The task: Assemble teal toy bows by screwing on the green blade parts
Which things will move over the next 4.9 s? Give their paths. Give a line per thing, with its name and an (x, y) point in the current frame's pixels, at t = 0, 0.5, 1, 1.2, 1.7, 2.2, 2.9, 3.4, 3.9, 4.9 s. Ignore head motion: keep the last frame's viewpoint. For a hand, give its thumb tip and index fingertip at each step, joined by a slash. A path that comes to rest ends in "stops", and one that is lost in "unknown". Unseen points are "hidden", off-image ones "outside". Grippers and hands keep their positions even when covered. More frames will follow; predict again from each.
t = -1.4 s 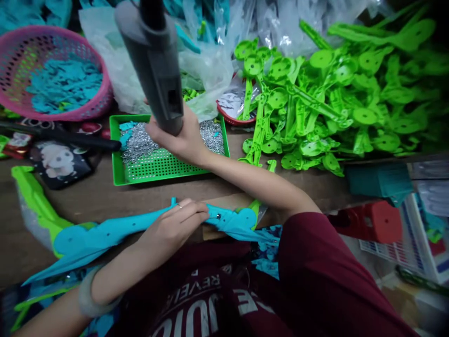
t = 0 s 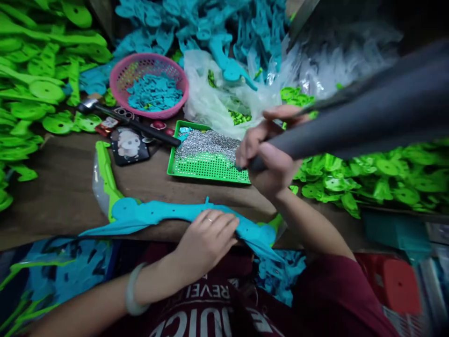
teal toy bow with green blades: (202, 214) (205, 217) (205, 217) (206, 218) (207, 220) (209, 222) (209, 220) (206, 219) (205, 221) (200, 234)
gray electric screwdriver: (337, 126) (350, 110) (289, 134) (280, 134) (286, 132) (322, 241) (289, 249) (300, 224) (335, 150) (335, 150)
left hand: (235, 230)/(238, 218) (227, 168)/(225, 165) (216, 176)/(221, 168) (232, 248)/(242, 234) (231, 245)/(243, 228) (232, 247)/(241, 236) (235, 247)/(241, 242) (229, 244)/(241, 233) (247, 262)/(251, 260) (247, 270)/(243, 260)
right hand: (266, 141)/(267, 117) (279, 118)/(285, 100) (241, 144)/(247, 127) (236, 144)/(242, 129) (232, 145)/(236, 132) (251, 234)/(244, 200) (236, 236)/(236, 211) (238, 236)/(237, 212) (281, 255)/(285, 255) outside/(251, 281)

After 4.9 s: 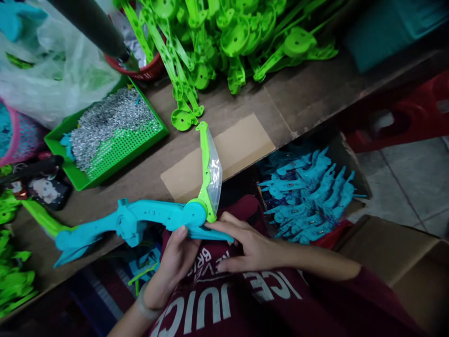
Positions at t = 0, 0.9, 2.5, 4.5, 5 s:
teal toy bow with green blades: (129, 221) (123, 230) (125, 216) (156, 205) (157, 203)
left hand: (185, 222)/(202, 211) (198, 234)/(203, 228) (101, 267)/(119, 254) unknown
right hand: (218, 275)/(202, 226) (208, 200)/(213, 192) unknown

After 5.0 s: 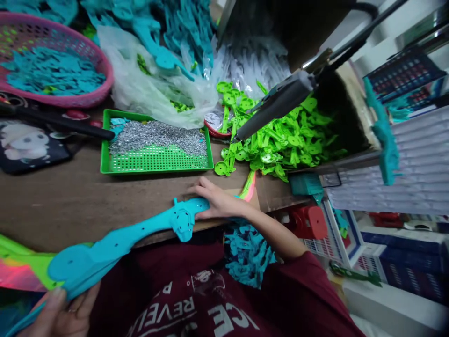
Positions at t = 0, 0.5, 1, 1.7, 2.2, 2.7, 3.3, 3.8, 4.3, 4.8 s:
teal toy bow with green blades: (182, 219) (182, 219) (182, 219) (182, 219) (182, 219) (195, 216) (201, 207) (206, 206) (218, 212) (219, 212)
gray electric screwdriver: (275, 107) (258, 100) (263, 106) (251, 118) (228, 120) (223, 117) hidden outside (139, 176) (175, 104)
right hand: (195, 219)/(189, 199) (232, 122)/(233, 106) (219, 127)/(227, 109) (212, 125)/(219, 111) (196, 128)/(202, 119) (192, 125)/(198, 119) outside outside unknown

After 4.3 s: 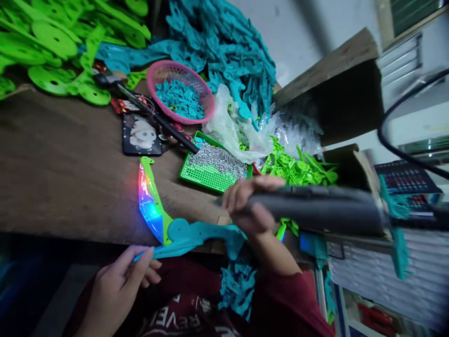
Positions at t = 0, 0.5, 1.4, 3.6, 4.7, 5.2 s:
teal toy bow with green blades: (234, 240) (233, 240) (231, 239) (231, 237) (226, 247) (224, 244)
gray electric screwdriver: (237, 200) (257, 150) (279, 176) (262, 255) hidden (274, 272)
left hand: (151, 251)/(153, 261) (152, 250)/(151, 254) (187, 246)/(191, 236) (189, 243)/(197, 229) (195, 240)/(202, 229) (197, 242)/(200, 231)

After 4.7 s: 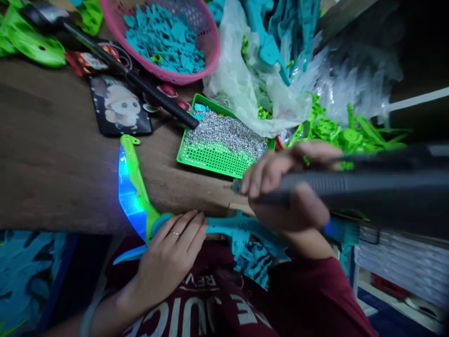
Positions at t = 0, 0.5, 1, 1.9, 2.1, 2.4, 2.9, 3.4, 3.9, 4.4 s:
teal toy bow with green blades: (239, 231) (239, 231) (226, 229) (214, 223) (214, 221) (216, 223) (203, 219) (197, 219) stops
gray electric screwdriver: hidden (299, 309) (348, 143) (404, 202) (381, 232) (354, 269) (388, 168) (305, 119) (379, 278) (374, 276)
left hand: (200, 235)/(209, 222) (200, 239)/(207, 224) (185, 235)/(192, 221) (229, 250)/(233, 235) (230, 243)/(235, 230) (230, 243)/(233, 232) (223, 231)/(229, 220) (224, 233)/(232, 221) (229, 234)/(237, 225) (228, 233)/(234, 225)

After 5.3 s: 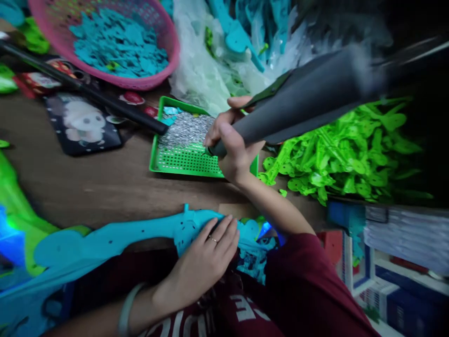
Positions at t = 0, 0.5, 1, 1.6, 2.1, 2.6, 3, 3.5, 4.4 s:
teal toy bow with green blades: (187, 229) (184, 229) (186, 229) (187, 230) (176, 222) (180, 223) (182, 223) (185, 212) (172, 217)
gray electric screwdriver: (298, 105) (330, 144) (372, 196) (258, 102) (429, 294) (391, 324) (418, 294) outside outside
left hand: (225, 246)/(236, 228) (234, 239)/(242, 233) (238, 239)/(242, 233) (237, 239)/(241, 233) (239, 234)/(246, 222) (239, 231)/(248, 223) (239, 231)/(242, 215) (218, 223)/(208, 208) (208, 219)/(199, 197)

